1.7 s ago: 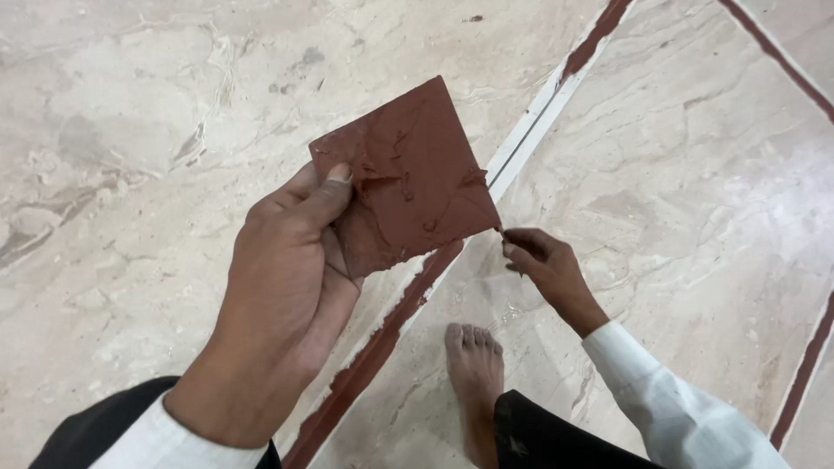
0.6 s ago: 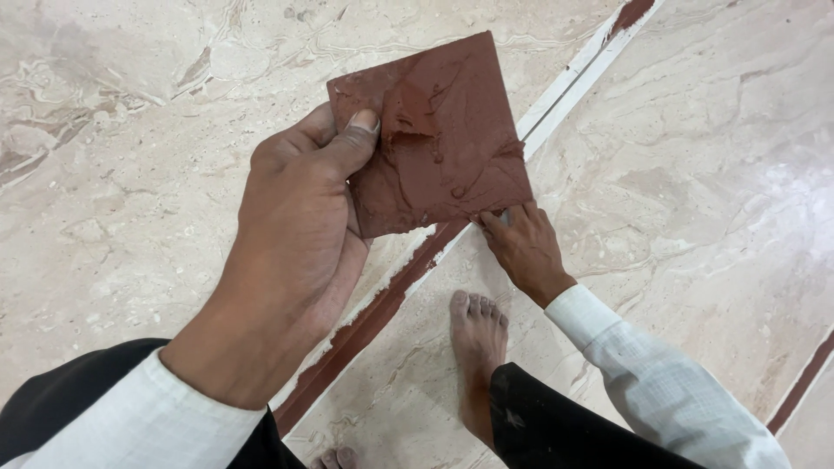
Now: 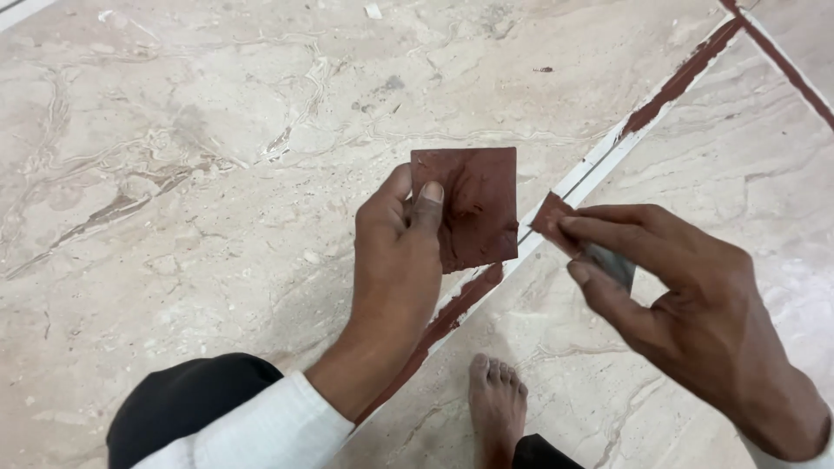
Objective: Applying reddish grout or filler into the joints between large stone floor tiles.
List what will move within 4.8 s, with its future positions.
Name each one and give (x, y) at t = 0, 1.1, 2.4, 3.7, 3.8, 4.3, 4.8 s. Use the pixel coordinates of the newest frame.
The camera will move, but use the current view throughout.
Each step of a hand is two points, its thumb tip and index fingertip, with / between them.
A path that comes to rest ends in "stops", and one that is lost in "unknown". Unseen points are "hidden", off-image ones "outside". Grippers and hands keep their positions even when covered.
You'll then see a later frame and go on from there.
wide grout-covered putty blade: (467, 208) (436, 183) (430, 188) stops
narrow metal scraper blade: (579, 238) (534, 261) (529, 252) (539, 239) (541, 237) (543, 238) (572, 216)
left hand: (436, 184)/(465, 173) (400, 164)/(428, 135) (393, 173)/(418, 134) (392, 172)/(424, 159) (395, 170)/(424, 166) (395, 174)/(423, 162) (385, 173)/(412, 156)
right hand: (582, 266)/(574, 219) (529, 273)/(527, 253) (527, 268)/(528, 248) (536, 252)/(543, 234) (537, 252)/(544, 235) (545, 252)/(546, 238) (565, 232)/(573, 216)

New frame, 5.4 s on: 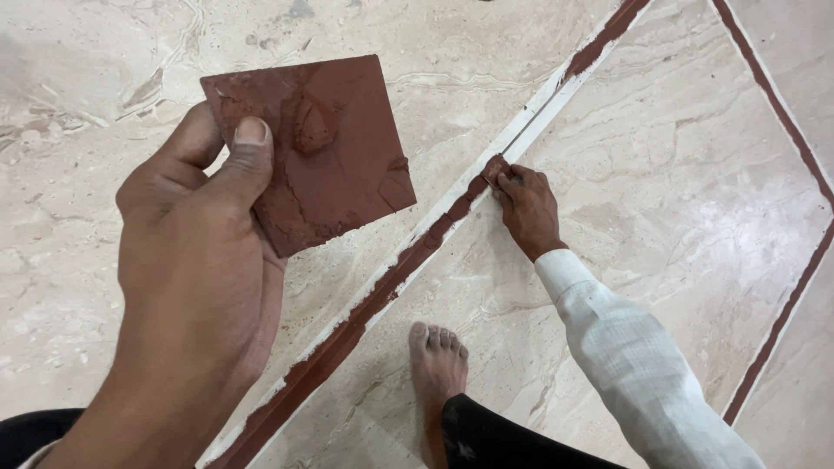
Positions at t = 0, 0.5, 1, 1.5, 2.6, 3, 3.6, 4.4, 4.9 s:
wide grout-covered putty blade: (317, 149) (311, 168) (317, 169) (316, 163) (297, 162) (291, 163) (301, 166) (320, 166) (278, 179)
narrow metal scraper blade: (499, 173) (517, 169) (443, 234) (450, 217) (512, 164) (507, 167) (519, 154) (514, 179) (521, 152)
left hand: (248, 117)/(296, 80) (251, 144)/(301, 125) (243, 138)/(290, 100) (249, 142)/(292, 102) (222, 128)/(272, 103) (216, 132)/(270, 104) (226, 140)/(271, 108) (252, 141)/(298, 106) (194, 146)/(257, 116)
right hand: (499, 190)/(499, 173) (518, 187)/(519, 181) (472, 247)/(436, 240) (461, 229)/(443, 223) (506, 175)/(509, 156) (511, 179)/(510, 163) (514, 161)/(512, 148) (515, 190)/(515, 188) (519, 164)/(520, 146)

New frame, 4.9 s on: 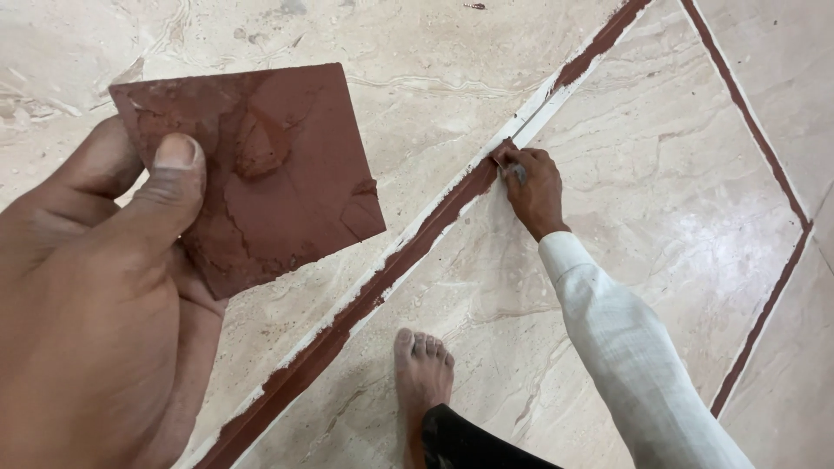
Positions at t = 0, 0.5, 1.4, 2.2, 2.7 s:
wide grout-covered putty blade: (258, 173) (268, 176) (348, 150) (214, 168) (231, 168)
narrow metal scraper blade: (509, 160) (526, 157) (399, 197) (526, 143) (522, 159)
left hand: (164, 134)/(237, 105) (177, 136)/(242, 102) (314, 132)/(372, 140) (120, 134)/(195, 113) (132, 124)/(203, 103)
right hand: (507, 172)/(508, 154) (536, 168)/(525, 160) (380, 224)/(375, 162) (528, 154)/(525, 138) (533, 170)/(520, 161)

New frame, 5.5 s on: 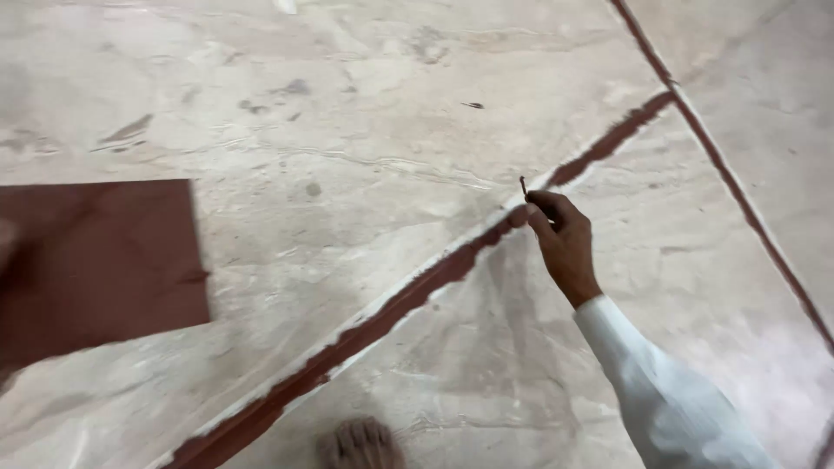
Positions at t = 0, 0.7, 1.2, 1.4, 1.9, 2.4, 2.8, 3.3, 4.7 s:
wide grout-covered putty blade: (91, 267) (256, 237) (249, 235) (263, 232) (260, 228) (260, 254) (264, 246) (294, 234) (292, 242)
narrow metal scraper blade: (525, 194) (365, 216) (382, 234) (342, 200) (324, 217) (328, 248) (351, 271) (360, 206) (384, 182)
left hand: (74, 192)/(148, 210) (173, 199)/(240, 209) (168, 201)/(233, 210) (180, 192)/(248, 206) (174, 190)/(241, 199) (188, 214)/(248, 222) (189, 213)/(253, 221) (220, 202)/(288, 219) (219, 205)/(280, 227)
right hand: (535, 210)/(535, 196) (372, 269)/(368, 213) (388, 274)/(385, 222) (362, 255)/(361, 196) (345, 274)/(332, 211) (349, 296)/(323, 254) (373, 316)/(350, 279) (352, 267)/(358, 197) (389, 240)/(392, 183)

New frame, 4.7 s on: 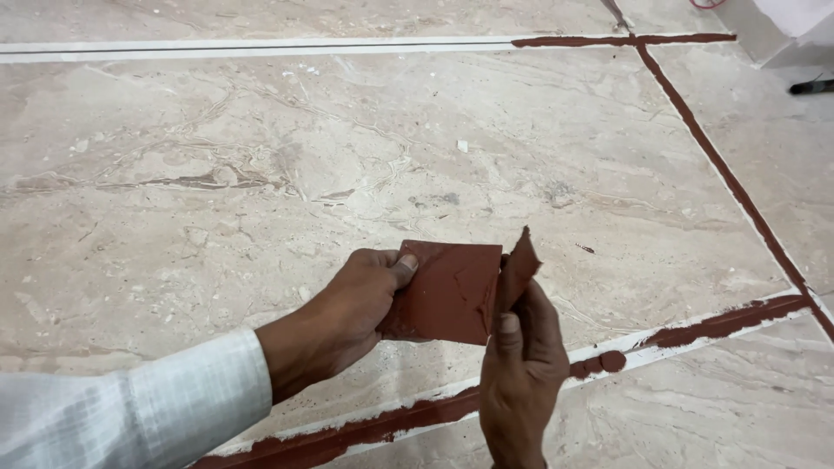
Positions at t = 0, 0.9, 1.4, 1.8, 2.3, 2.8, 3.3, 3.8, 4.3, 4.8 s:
wide grout-covered putty blade: (442, 292) (420, 316) (428, 298) (432, 313) (434, 293) (440, 290) (433, 286) (436, 273) (443, 276) (452, 248)
narrow metal scraper blade: (516, 274) (484, 313) (527, 337) (486, 362) (557, 320) (504, 290) (460, 281) (444, 336) (486, 284) (501, 296)
left hand: (412, 253)/(436, 280) (396, 272)/(418, 299) (403, 253)/(427, 275) (414, 265)/(439, 289) (407, 250)/(434, 270) (431, 243)/(419, 272) (435, 228)/(430, 265) (431, 222)/(420, 257) (444, 226)/(431, 255) (445, 207)/(439, 238)
right hand: (509, 314)/(520, 277) (478, 355)/(478, 321) (566, 341)/(521, 320) (516, 337)/(469, 353) (573, 359)/(563, 313) (506, 309)/(485, 260) (473, 304)/(455, 259) (457, 362)/(443, 317) (505, 300)/(483, 267) (539, 317)/(503, 289)

